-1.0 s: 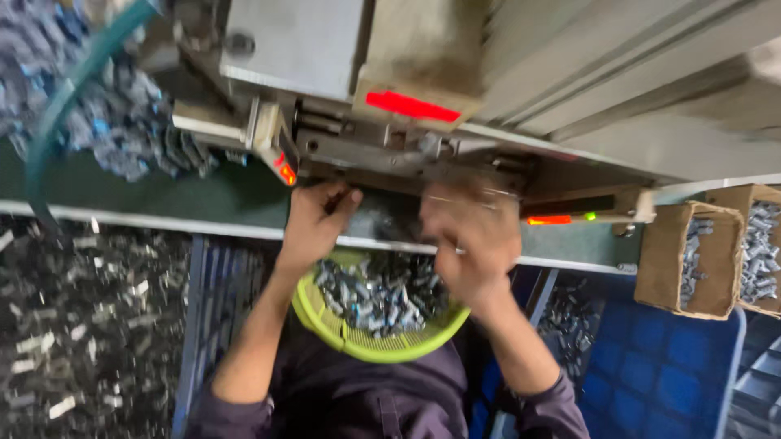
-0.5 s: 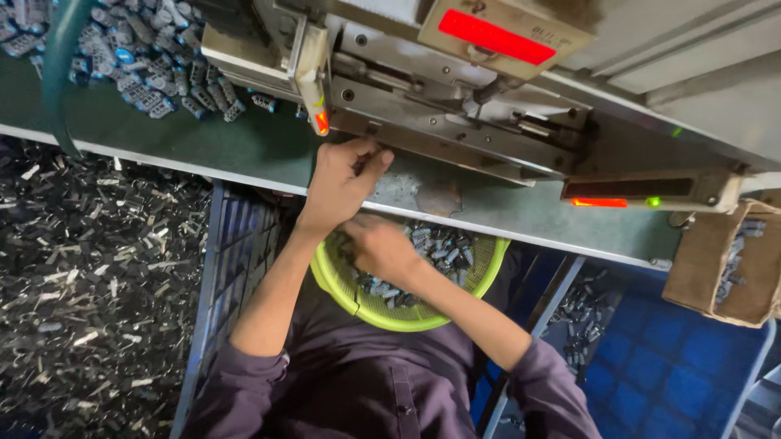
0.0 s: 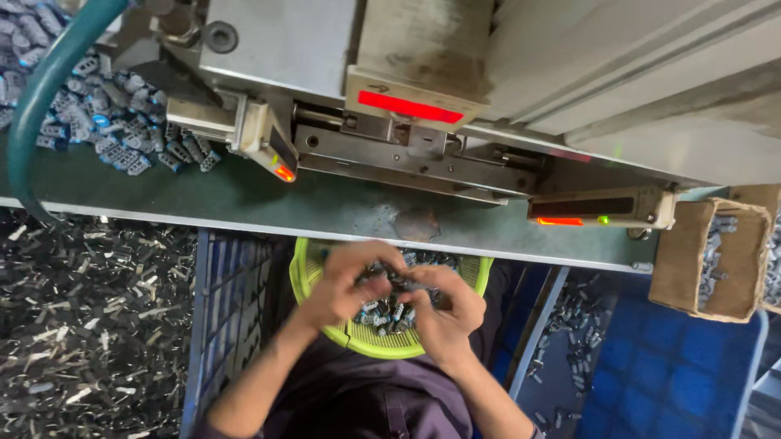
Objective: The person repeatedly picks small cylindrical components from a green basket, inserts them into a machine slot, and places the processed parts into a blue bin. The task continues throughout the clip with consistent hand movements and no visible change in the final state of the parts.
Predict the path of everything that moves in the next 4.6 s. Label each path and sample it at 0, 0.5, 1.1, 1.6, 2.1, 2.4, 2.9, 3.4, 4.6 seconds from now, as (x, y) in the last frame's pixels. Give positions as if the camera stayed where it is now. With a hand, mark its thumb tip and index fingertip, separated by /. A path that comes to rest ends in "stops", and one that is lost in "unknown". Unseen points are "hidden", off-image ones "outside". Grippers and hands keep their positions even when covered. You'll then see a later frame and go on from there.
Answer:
small grey cylindrical component: (398, 280) (451, 185) hidden hidden hidden hidden hidden hidden hidden
small grey cylindrical component: hidden hidden hidden (396, 271) (444, 202) (423, 144) (433, 139) (433, 139) hidden
small grey cylindrical component: hidden hidden hidden hidden hidden hidden hidden (371, 284) (417, 133)
left hand: (392, 282)/(396, 266) (365, 226)/(337, 231) (363, 286)/(364, 289) (382, 281)/(374, 270) (327, 250)/(324, 241) (352, 192)/(339, 201) (353, 191)/(340, 201) (358, 226)/(348, 227) (385, 298)/(374, 295)
right hand: (417, 283)/(417, 273) (466, 186)/(465, 179) (364, 302)/(362, 283) (395, 280)/(411, 264) (457, 195)/(471, 198) (447, 151)/(438, 135) (415, 239)/(403, 242) (373, 286)/(364, 270) (441, 148)/(438, 132)

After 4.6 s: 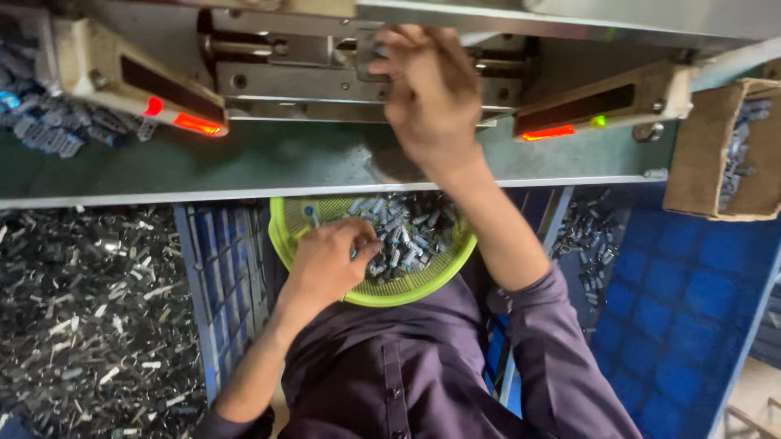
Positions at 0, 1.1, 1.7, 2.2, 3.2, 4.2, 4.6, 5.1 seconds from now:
small grey cylindrical component: (381, 51) (354, 65) hidden hidden hidden hidden hidden hidden
small grey cylindrical component: hidden (412, 257) (405, 256) (454, 201) (382, 49) (397, 40) hidden hidden
small grey cylindrical component: hidden hidden hidden hidden hidden (400, 249) (391, 265) (382, 277)
thin metal strip: hidden hidden hidden (276, 281) (198, 298) hidden hidden hidden
small dark and blue components: hidden hidden hidden hidden hidden (180, 281) (190, 297) (330, 285)
left hand: (376, 245)/(366, 243) (398, 259)/(410, 247) (393, 260)/(393, 250) (335, 252)/(338, 242) (253, 312)/(264, 312) (199, 255)/(193, 252) (212, 286)/(204, 278) (353, 275)/(356, 261)
right hand: (403, 62)/(393, 40) (426, 265)/(429, 243) (400, 260)/(414, 245) (455, 199)/(481, 189) (404, 52)/(402, 43) (377, 236)/(377, 237) (365, 258)/(364, 254) (400, 276)/(389, 268)

